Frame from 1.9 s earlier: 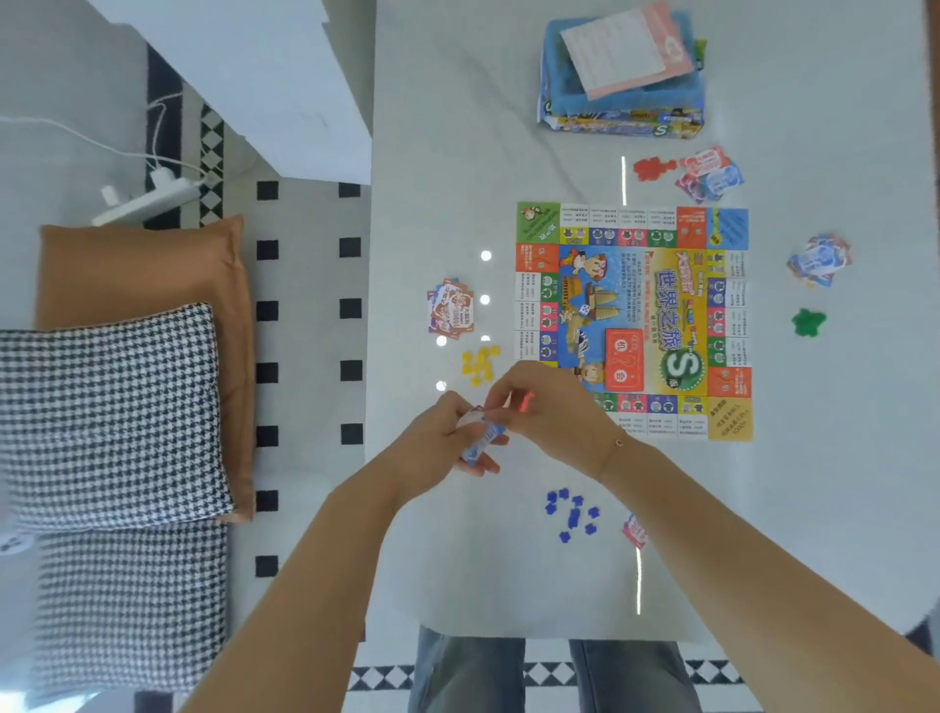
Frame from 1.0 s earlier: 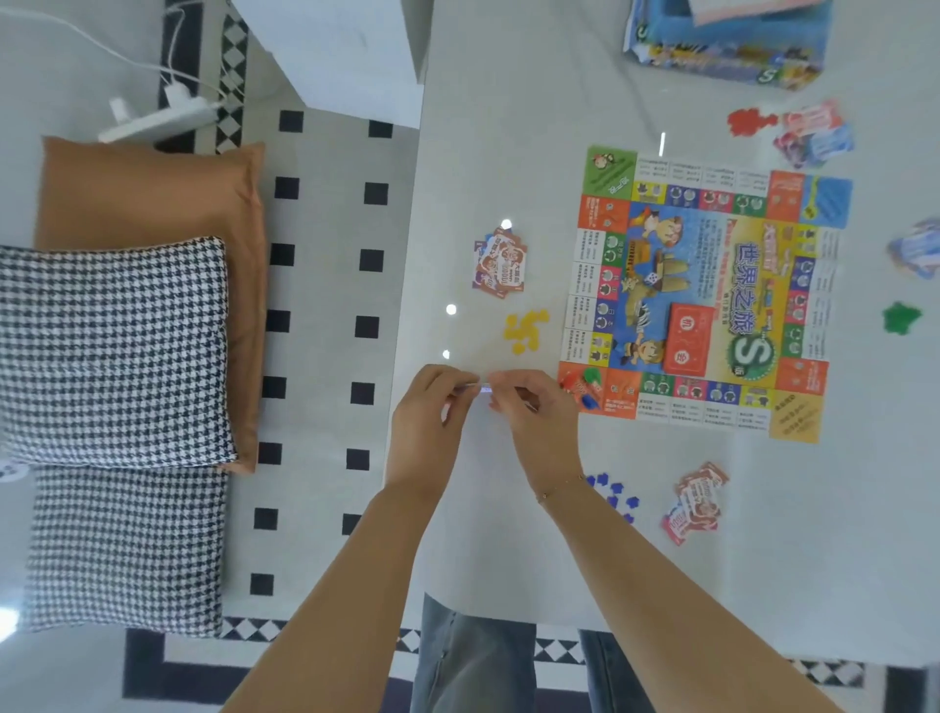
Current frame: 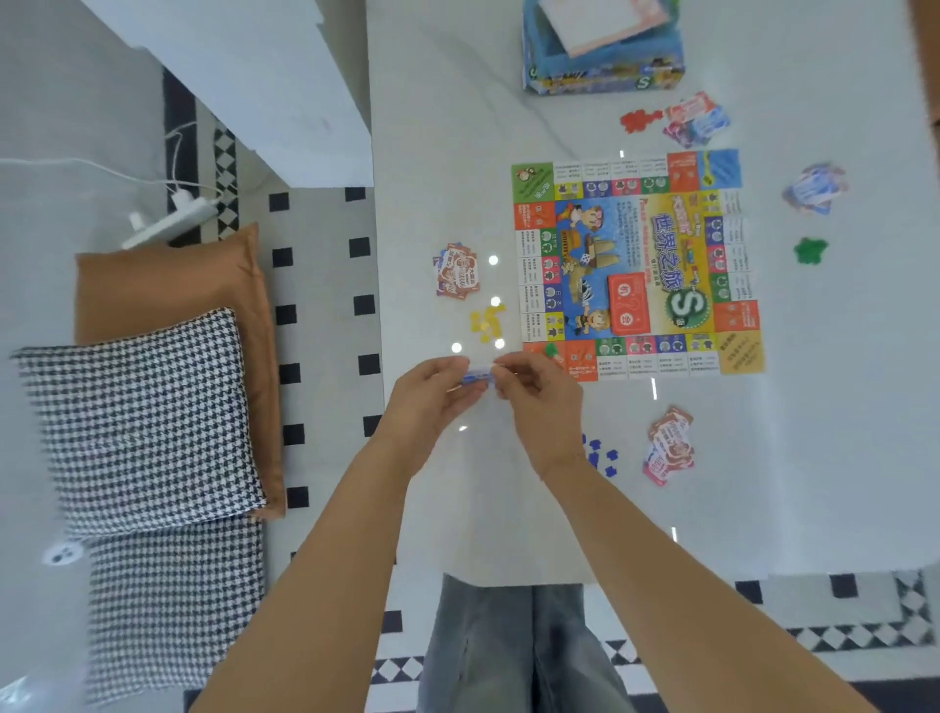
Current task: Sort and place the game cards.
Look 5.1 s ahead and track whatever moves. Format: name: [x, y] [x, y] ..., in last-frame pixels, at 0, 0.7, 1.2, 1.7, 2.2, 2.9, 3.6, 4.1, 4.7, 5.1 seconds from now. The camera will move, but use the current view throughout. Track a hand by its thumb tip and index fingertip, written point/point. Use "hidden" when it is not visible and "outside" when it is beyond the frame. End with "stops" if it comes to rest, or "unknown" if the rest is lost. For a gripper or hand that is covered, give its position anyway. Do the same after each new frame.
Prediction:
small stack of blue cards: [476, 378] [426, 323] [484, 227] [495, 128] [550, 92] [578, 110] [489, 380] [458, 467] [467, 475] [467, 475]
pink and white paper sheet: [599, 19] [599, 19] [599, 19] [599, 19] [604, 20] [596, 35] [566, 258] [550, 335] [581, 233] [597, 100]
translucent blue plastic tray: [602, 38] [602, 38] [602, 38] [602, 38] [602, 38] [600, 41] [594, 29] [594, 29] [594, 29] [601, 5]
left hand: [467, 363]/[472, 366] [419, 297]/[425, 303] [467, 216]/[483, 214] [485, 108]/[499, 118] outside outside [568, 227]/[612, 229] [556, 318]/[595, 325] [591, 183]/[639, 176] [591, 8]/outside
right hand: [500, 370]/[496, 362] [451, 321]/[441, 310] [508, 233]/[524, 222] [512, 133]/[513, 127] [564, 107]/[566, 103] [585, 124]/[590, 126] [496, 398]/[502, 392] [471, 488]/[477, 481] [595, 271]/[593, 260] [617, 105]/[625, 97]

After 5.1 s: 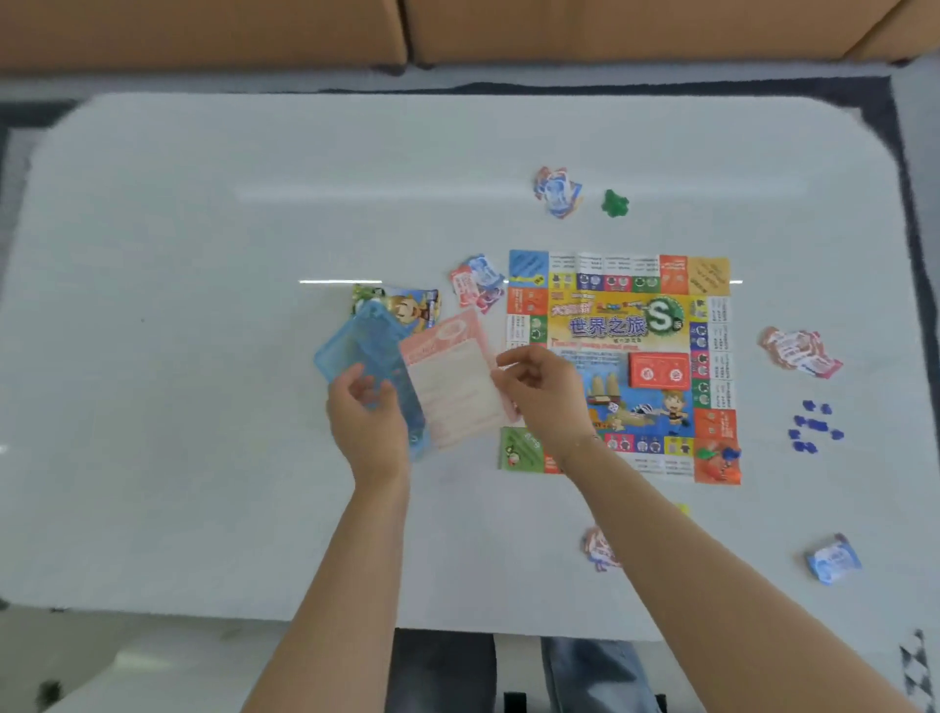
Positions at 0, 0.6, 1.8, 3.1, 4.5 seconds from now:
pink and white paper sheet: [455, 379] [395, 382] [489, 348] [511, 435] [492, 377]
translucent blue plastic tray: [373, 370] [398, 385] [487, 348] [511, 438] [521, 346]
colorful game box: [394, 341] [394, 341] [333, 444] [344, 456] [421, 442]
left hand: [385, 385]/[363, 368] [363, 378]/[347, 359] [425, 414]/[351, 343] [370, 514]/[435, 463] [494, 488]/[385, 378]
right hand: [499, 373]/[498, 368] [420, 353]/[430, 351] [509, 340]/[520, 348] [533, 423]/[541, 440] [518, 389]/[548, 353]

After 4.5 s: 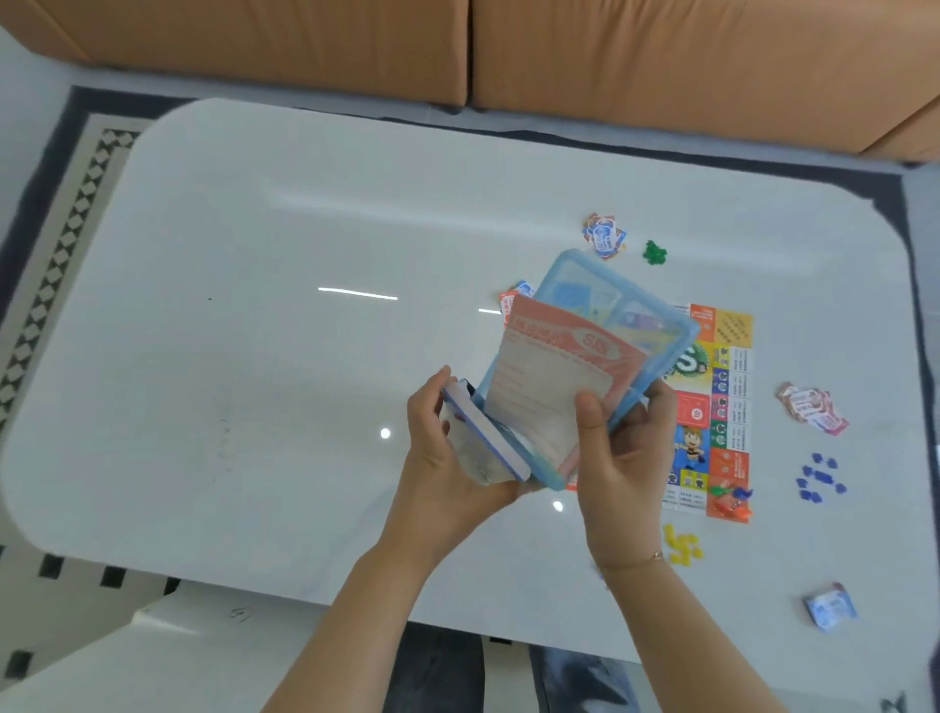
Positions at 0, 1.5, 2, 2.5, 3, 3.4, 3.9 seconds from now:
pink and white paper sheet: [555, 385] [533, 388] [518, 390] [510, 436] hidden hidden hidden
translucent blue plastic tray: [587, 360] [554, 372] [543, 373] [533, 423] [509, 438] hidden hidden
colorful game box: [485, 435] [494, 456] [495, 458] [494, 450] [500, 449] [486, 457] [499, 428]
left hand: [546, 485]/[464, 373] [556, 479]/[505, 416] [552, 491]/[505, 428] [550, 487]/[500, 418] [554, 512]/[469, 365] [504, 500]/[466, 377] [482, 417]/[464, 391]
right hand: [588, 395]/[615, 368] [547, 411]/[565, 395] [532, 422]/[551, 418] [521, 478]/[537, 438] [529, 441]/[519, 428] [530, 478]/[529, 473] [554, 444]/[552, 424]

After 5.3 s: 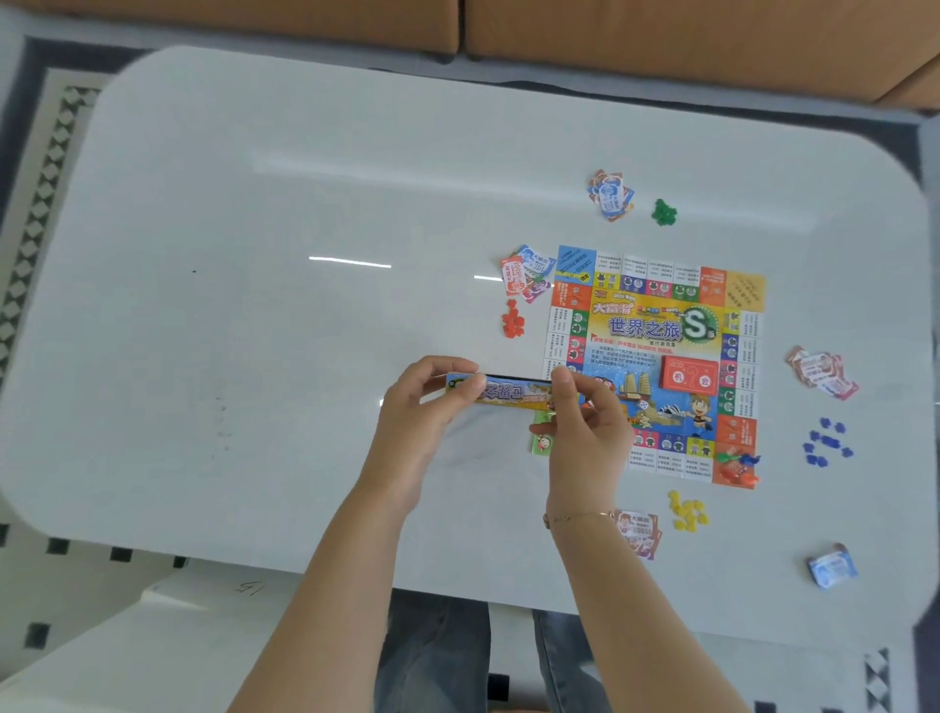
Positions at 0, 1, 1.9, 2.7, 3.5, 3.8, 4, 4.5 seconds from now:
colorful game box: [505, 393] [512, 403] [417, 414] [345, 401] stops
left hand: [481, 377]/[477, 371] [463, 389]/[466, 391] [379, 375]/[383, 369] [358, 346]/[364, 320] [510, 346]/[516, 335] [506, 349]/[520, 326] [495, 316]/[513, 284] [495, 290]/[506, 257]
right hand: [563, 371]/[554, 376] [567, 373]/[555, 380] [472, 348]/[470, 345] [493, 391]/[477, 362] [601, 403]/[591, 375] [597, 411]/[587, 385] [589, 401]/[575, 374] [605, 373]/[587, 352]

